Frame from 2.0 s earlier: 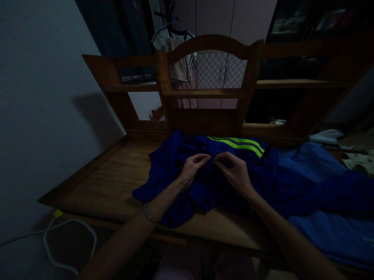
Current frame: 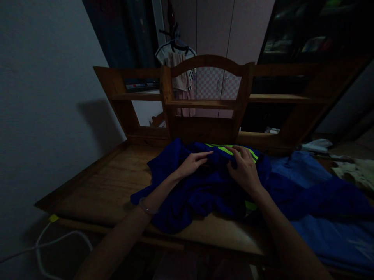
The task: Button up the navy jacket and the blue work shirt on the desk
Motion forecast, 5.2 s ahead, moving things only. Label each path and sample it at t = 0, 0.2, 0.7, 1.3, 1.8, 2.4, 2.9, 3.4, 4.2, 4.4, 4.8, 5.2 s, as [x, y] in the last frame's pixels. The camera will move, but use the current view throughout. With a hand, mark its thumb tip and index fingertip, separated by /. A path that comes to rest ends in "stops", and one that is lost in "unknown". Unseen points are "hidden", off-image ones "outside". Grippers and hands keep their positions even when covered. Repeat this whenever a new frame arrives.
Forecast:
left hand: [211, 160]/[214, 152] [208, 164]/[212, 159] [208, 164]/[213, 162] [210, 167]/[214, 166] [212, 173]/[210, 169] [211, 168]/[210, 166] [210, 169]/[211, 167] [210, 170]/[211, 169] [209, 165]/[211, 164] [210, 166]/[210, 164] [211, 170]/[210, 167] [210, 166]/[207, 163]
right hand: [230, 161]/[226, 149] [220, 165]/[214, 153] [217, 168]/[216, 165] [217, 174]/[218, 170] [216, 171]/[217, 169] [216, 171]/[217, 169] [215, 169]/[215, 168] [214, 170]/[215, 169] [214, 168]/[213, 167] stops

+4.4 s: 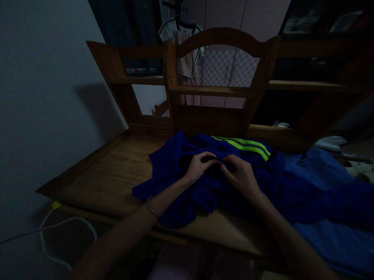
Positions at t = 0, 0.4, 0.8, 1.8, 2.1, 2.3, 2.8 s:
left hand: [218, 161]/[217, 158] [220, 166]/[217, 161] [218, 161]/[215, 157] [219, 164]/[226, 160] [217, 162]/[225, 160] [216, 157]/[220, 153] [218, 160]/[220, 155]
right hand: [223, 164]/[222, 163] [223, 164]/[221, 163] [224, 162]/[223, 161] [225, 158]/[223, 156] [225, 158]/[222, 155] [224, 159]/[222, 158] [224, 159]/[224, 159]

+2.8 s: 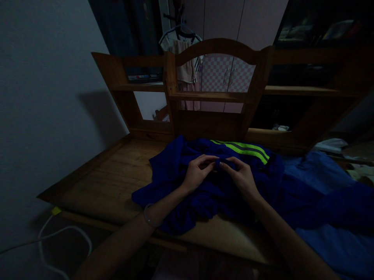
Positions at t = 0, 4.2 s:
navy jacket with neon stripes: [221, 187] [133, 148]
left hand: [217, 164]/[219, 159] [103, 152]/[100, 139]
right hand: [222, 163]/[223, 163] [121, 169]/[118, 157]

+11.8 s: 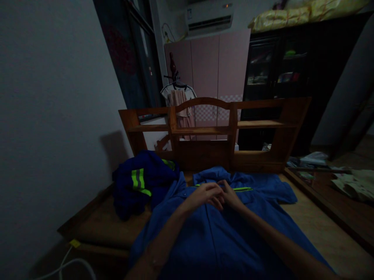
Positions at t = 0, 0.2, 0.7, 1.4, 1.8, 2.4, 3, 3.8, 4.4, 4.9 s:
blue work shirt: [221, 229] [222, 229] [218, 222] [218, 221] [217, 220] [217, 219] [217, 220] [217, 216] [216, 218] [216, 220]
left hand: [218, 188]/[219, 190] [209, 187]/[207, 185] [212, 185]/[209, 187] [215, 186]/[215, 187] [213, 187]/[213, 188] [212, 185]/[212, 190] [211, 190]/[211, 192] [213, 189]/[214, 186] [213, 184]/[212, 187] [214, 190]/[221, 181]
right hand: [217, 189]/[217, 185] [219, 189]/[219, 184] [218, 189]/[217, 185] [216, 189]/[216, 187] [220, 193]/[212, 189] [215, 190]/[215, 190] [216, 194]/[212, 191] [217, 193]/[214, 192] [217, 189]/[220, 187] [219, 188]/[218, 181]

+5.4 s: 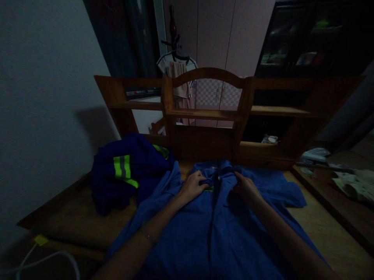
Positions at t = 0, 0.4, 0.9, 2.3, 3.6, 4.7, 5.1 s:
blue work shirt: [217, 226] [215, 216] [213, 217] [212, 223] stops
left hand: [209, 185]/[209, 184] [195, 144]/[197, 141] [216, 180]/[212, 177] [211, 204]/[205, 196] [211, 197]/[209, 196] [214, 201]/[208, 196] [215, 197]/[213, 194]
right hand: [235, 172]/[236, 182] [237, 142]/[231, 147] [222, 193]/[220, 182] [226, 189]/[221, 185] [227, 192]/[221, 185] [221, 198]/[218, 198] [223, 196]/[220, 192]

